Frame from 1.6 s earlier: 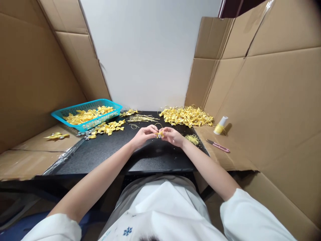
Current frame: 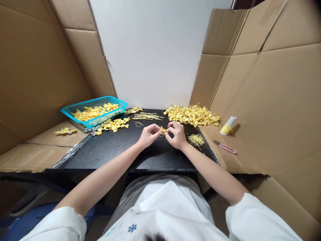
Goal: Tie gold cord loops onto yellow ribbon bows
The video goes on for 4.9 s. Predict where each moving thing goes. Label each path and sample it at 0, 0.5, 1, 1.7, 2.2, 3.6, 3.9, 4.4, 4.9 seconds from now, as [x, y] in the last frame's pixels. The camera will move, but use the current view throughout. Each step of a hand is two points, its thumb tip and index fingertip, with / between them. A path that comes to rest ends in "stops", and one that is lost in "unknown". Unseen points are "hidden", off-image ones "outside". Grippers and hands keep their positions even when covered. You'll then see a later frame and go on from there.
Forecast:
yellow ribbon bow with cord loop: [163, 131] [164, 132] [177, 141] [198, 144] [198, 142] [191, 137] [181, 102] hidden hidden
pink thread snips: [226, 147] [226, 147] [223, 145] [218, 148] [217, 149] [229, 145] [229, 145] [225, 145] [227, 147]
left hand: [165, 132]/[161, 133] [162, 132]/[160, 133] [175, 140]/[175, 136] [202, 142]/[197, 141] [202, 142]/[195, 139] [194, 137]/[191, 135] [181, 108]/[178, 102] [151, 128]/[152, 124] [157, 138]/[161, 132]
right hand: [165, 134]/[166, 135] [164, 134]/[165, 136] [220, 144]/[225, 145] [211, 150]/[209, 152] [212, 150]/[209, 152] [227, 144]/[226, 147] [228, 144]/[226, 147] [224, 146]/[224, 146] [171, 125]/[171, 123]

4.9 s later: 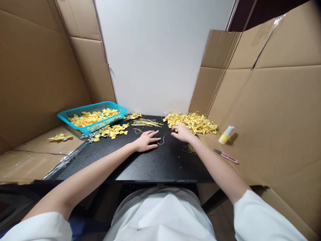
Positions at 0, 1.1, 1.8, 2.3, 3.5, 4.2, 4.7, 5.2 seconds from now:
left hand: [157, 146]/[161, 140] [151, 146]/[156, 144] [152, 144]/[156, 143] [153, 143]/[155, 142] [146, 136]/[149, 134] [161, 137]/[158, 144] [160, 134]/[161, 144] [162, 138]/[160, 143]
right hand: [172, 133]/[172, 131] [174, 112]/[174, 112] [166, 120]/[165, 116] [174, 125]/[171, 119] [161, 145]/[163, 145] [163, 141]/[163, 143] [161, 141]/[160, 137] [162, 140]/[161, 140]

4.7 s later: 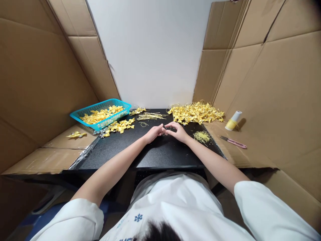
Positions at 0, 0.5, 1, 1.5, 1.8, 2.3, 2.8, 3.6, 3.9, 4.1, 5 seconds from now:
left hand: [164, 124]/[166, 134] [167, 128]/[165, 133] [166, 126]/[165, 128] [166, 127]/[166, 127] [169, 131]/[169, 133] [169, 131]/[167, 134] [169, 131]/[167, 133] [168, 131]/[165, 130] [167, 131]/[167, 130] stops
right hand: [166, 132]/[165, 128] [167, 130]/[166, 131] [168, 132]/[168, 134] [168, 133]/[169, 135] [169, 130]/[169, 132] stops

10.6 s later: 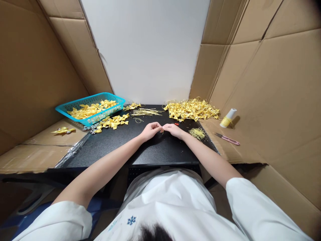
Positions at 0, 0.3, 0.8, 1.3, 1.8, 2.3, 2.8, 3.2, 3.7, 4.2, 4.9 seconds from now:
left hand: [163, 128]/[161, 131] [163, 127]/[160, 131] [162, 127]/[158, 129] [161, 126]/[157, 130] [164, 130]/[161, 132] [160, 126]/[161, 127] [162, 127]/[158, 132] [161, 126]/[157, 131] [162, 126]/[159, 131] [161, 126]/[157, 131] [159, 126]/[154, 130]

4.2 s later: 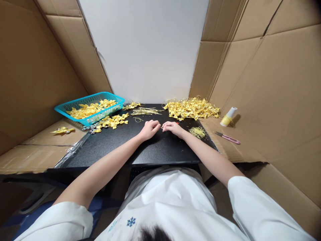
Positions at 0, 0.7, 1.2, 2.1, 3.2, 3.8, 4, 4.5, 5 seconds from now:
left hand: [161, 125]/[157, 130] [158, 125]/[154, 129] [163, 129]/[167, 126] [161, 127]/[159, 132] [163, 128]/[161, 132] [163, 128]/[160, 133] [164, 127]/[161, 132] [163, 126]/[160, 131] [169, 138]/[166, 140]
right hand: [164, 130]/[163, 132] [165, 130]/[164, 132] [164, 130]/[163, 131] [165, 126]/[164, 130] [166, 125]/[166, 129] [164, 128]/[165, 129] [165, 126]/[166, 128] [164, 125]/[163, 131] [161, 128]/[159, 126]

